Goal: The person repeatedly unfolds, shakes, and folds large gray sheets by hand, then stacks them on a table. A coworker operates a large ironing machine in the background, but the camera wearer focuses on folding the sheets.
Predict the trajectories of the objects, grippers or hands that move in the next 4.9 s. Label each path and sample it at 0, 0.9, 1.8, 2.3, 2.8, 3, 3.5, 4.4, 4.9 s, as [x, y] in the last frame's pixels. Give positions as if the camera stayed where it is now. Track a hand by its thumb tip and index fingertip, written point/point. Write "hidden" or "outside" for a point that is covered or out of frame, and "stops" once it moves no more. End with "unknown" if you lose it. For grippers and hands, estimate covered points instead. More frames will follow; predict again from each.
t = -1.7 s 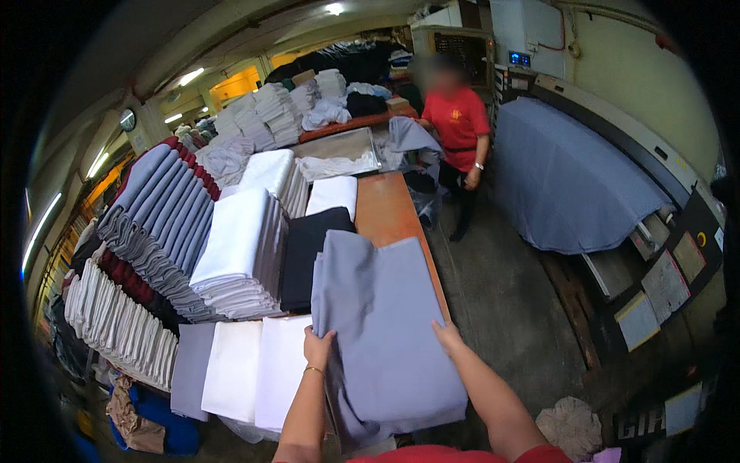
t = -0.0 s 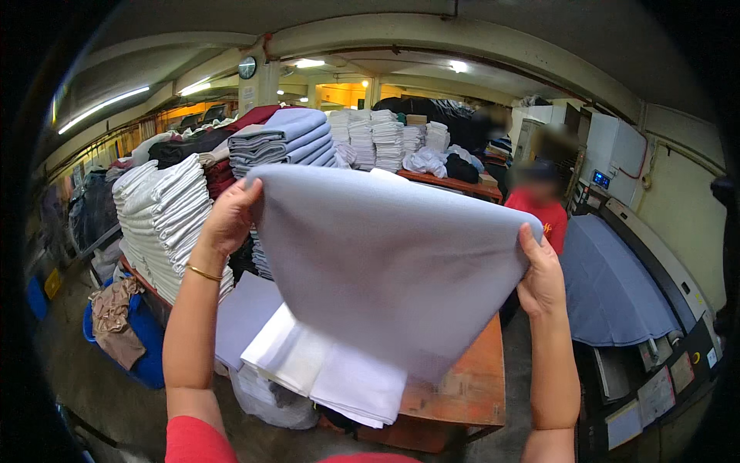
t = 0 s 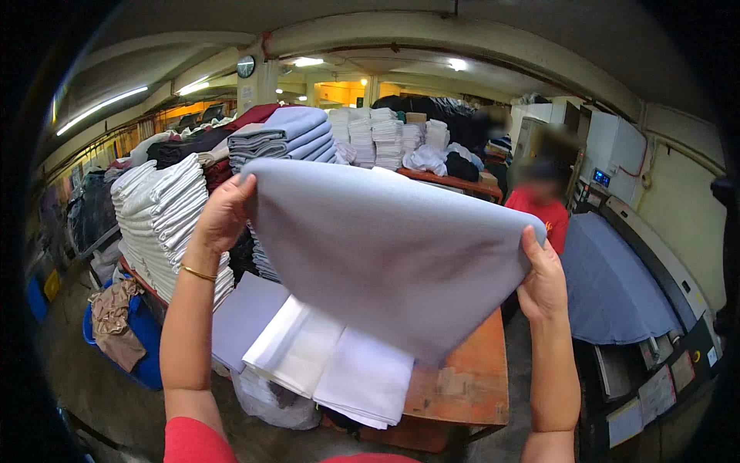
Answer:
folded gray sheet: [387, 249] [302, 335] [340, 341] [339, 339] [350, 357] stops
left hand: [252, 174]/[268, 173] [236, 400]/[238, 389] [282, 339]/[275, 325] [268, 341]/[266, 338] [262, 357]/[259, 354] [263, 350]/[265, 345] [265, 359]/[262, 357] [254, 361]/[253, 360] [277, 347]/[262, 344]
right hand: [529, 227]/[511, 222] [397, 440]/[396, 433] [399, 356]/[407, 355] [384, 371]/[394, 372] [376, 394]/[387, 400] [372, 390]/[379, 392] [374, 394]/[385, 400] [373, 389]/[385, 396] [384, 379]/[398, 379]

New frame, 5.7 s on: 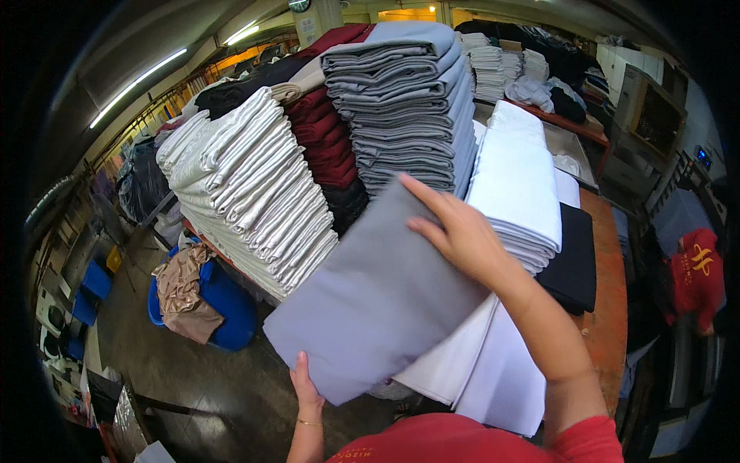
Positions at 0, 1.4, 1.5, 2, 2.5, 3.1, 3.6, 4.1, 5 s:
folded gray sheet: [372, 295] [358, 294] [355, 294] [378, 288] stops
left hand: [304, 353]/[309, 341] [317, 341]/[311, 342] [308, 348]/[310, 349] [462, 426]/[463, 421] outside [647, 443]/[647, 443] [646, 403]/[646, 402] [662, 382]/[660, 381] [673, 382]/[670, 372]
right hand: [418, 227]/[410, 181] [411, 263]/[427, 259] [411, 276]/[426, 264] outside outside outside outside [656, 407]/[652, 412] [662, 380]/[661, 376]

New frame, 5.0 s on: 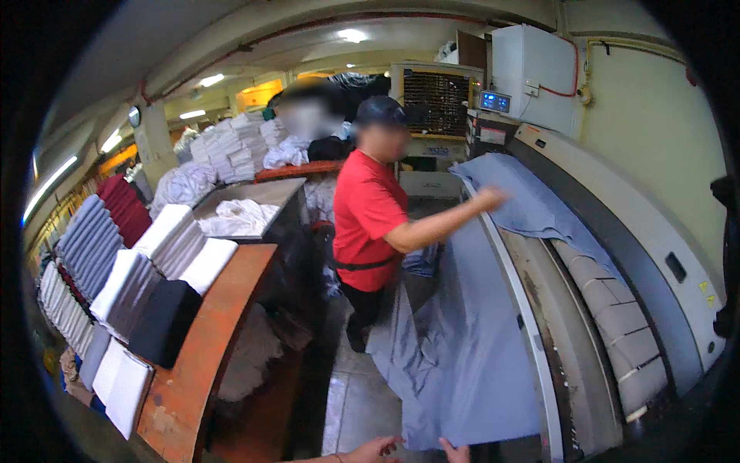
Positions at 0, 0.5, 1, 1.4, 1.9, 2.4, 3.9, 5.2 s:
large gray sheet: [486, 336] [480, 340] [455, 360] [453, 364] [450, 376] [448, 391] outside [354, 452]
left hand: [401, 462]/[402, 443] [453, 447]/[472, 429] [353, 406]/[388, 432] [310, 357]/[316, 351] [356, 376]/[385, 380] [350, 411]/[361, 415] outside outside
right hand: [437, 442]/[446, 433] outside/[460, 448] [379, 435]/[391, 426] outside/[527, 455] outside/[416, 462] outside outside outside

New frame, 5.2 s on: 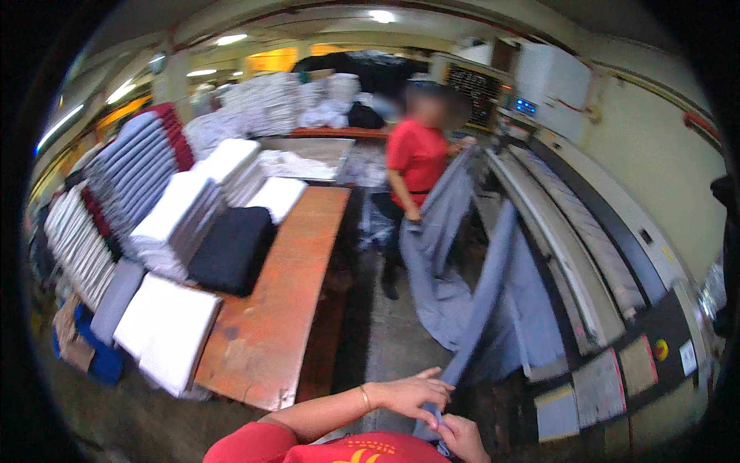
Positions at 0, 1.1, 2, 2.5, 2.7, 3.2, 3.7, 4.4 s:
large gray sheet: [497, 313] [515, 388] [518, 352] [514, 347] [512, 345] [524, 346] [516, 321] [504, 318]
left hand: [433, 422]/[436, 412] [511, 383]/[511, 379] [483, 404]/[483, 402] [477, 412]/[478, 410] [500, 417]/[502, 414] [519, 335]/[519, 333] [483, 363]/[485, 363] [437, 356]/[437, 354]
right hand: [434, 427]/[441, 425] outside [479, 453]/[474, 445] [471, 432]/[488, 412] [488, 420]/[497, 411] [525, 438]/[529, 436] [470, 412]/[473, 408] [442, 407]/[440, 401]

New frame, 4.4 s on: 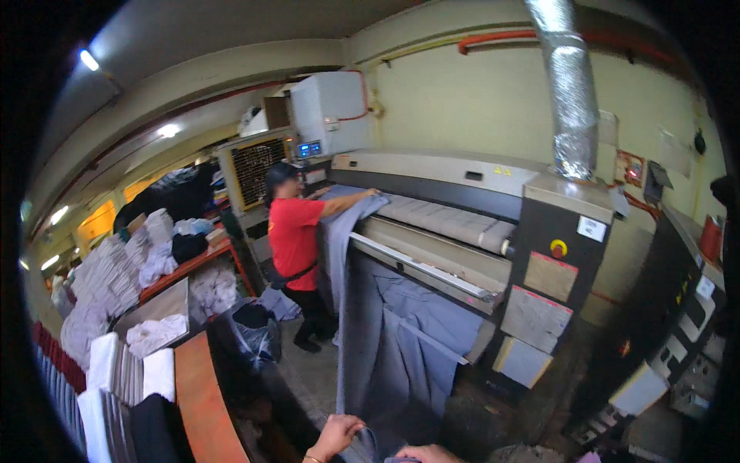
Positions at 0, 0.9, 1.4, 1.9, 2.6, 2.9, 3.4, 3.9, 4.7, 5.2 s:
large gray sheet: [387, 359] [395, 365] [408, 365] [456, 400] [443, 398] [429, 401] [420, 406] [422, 425] [465, 454] outside
left hand: [362, 427]/[362, 425] [413, 426]/[419, 416] [447, 415]/[453, 408] [452, 375]/[453, 371] [432, 415]/[428, 414] [417, 426]/[413, 426] [414, 439]/[410, 438] [413, 456]/[409, 453] outside outside
right hand: outside/[394, 459] [429, 435]/[430, 432] [474, 449]/[474, 448] [520, 457]/[519, 457] outside outside outside outside outside outside

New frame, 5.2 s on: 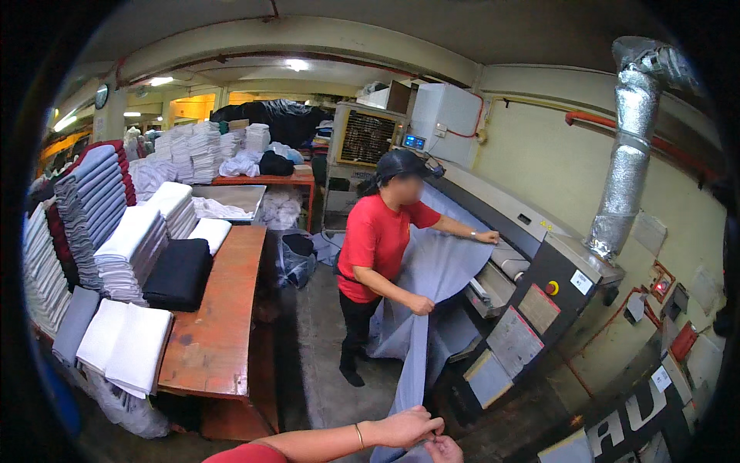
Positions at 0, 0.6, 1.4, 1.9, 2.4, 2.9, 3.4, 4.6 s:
large gray sheet: [414, 376] [481, 439] [434, 449] [295, 455] [249, 445] outside outside outside
left hand: [433, 440]/[437, 434] [461, 399]/[463, 389] outside outside outside outside/[202, 450] outside [163, 442]/[164, 439]
right hand: [429, 445]/[432, 438] outside outside [275, 402]/[286, 402] [379, 218]/[380, 217] outside [213, 447]/[215, 444] [343, 421]/[353, 411]

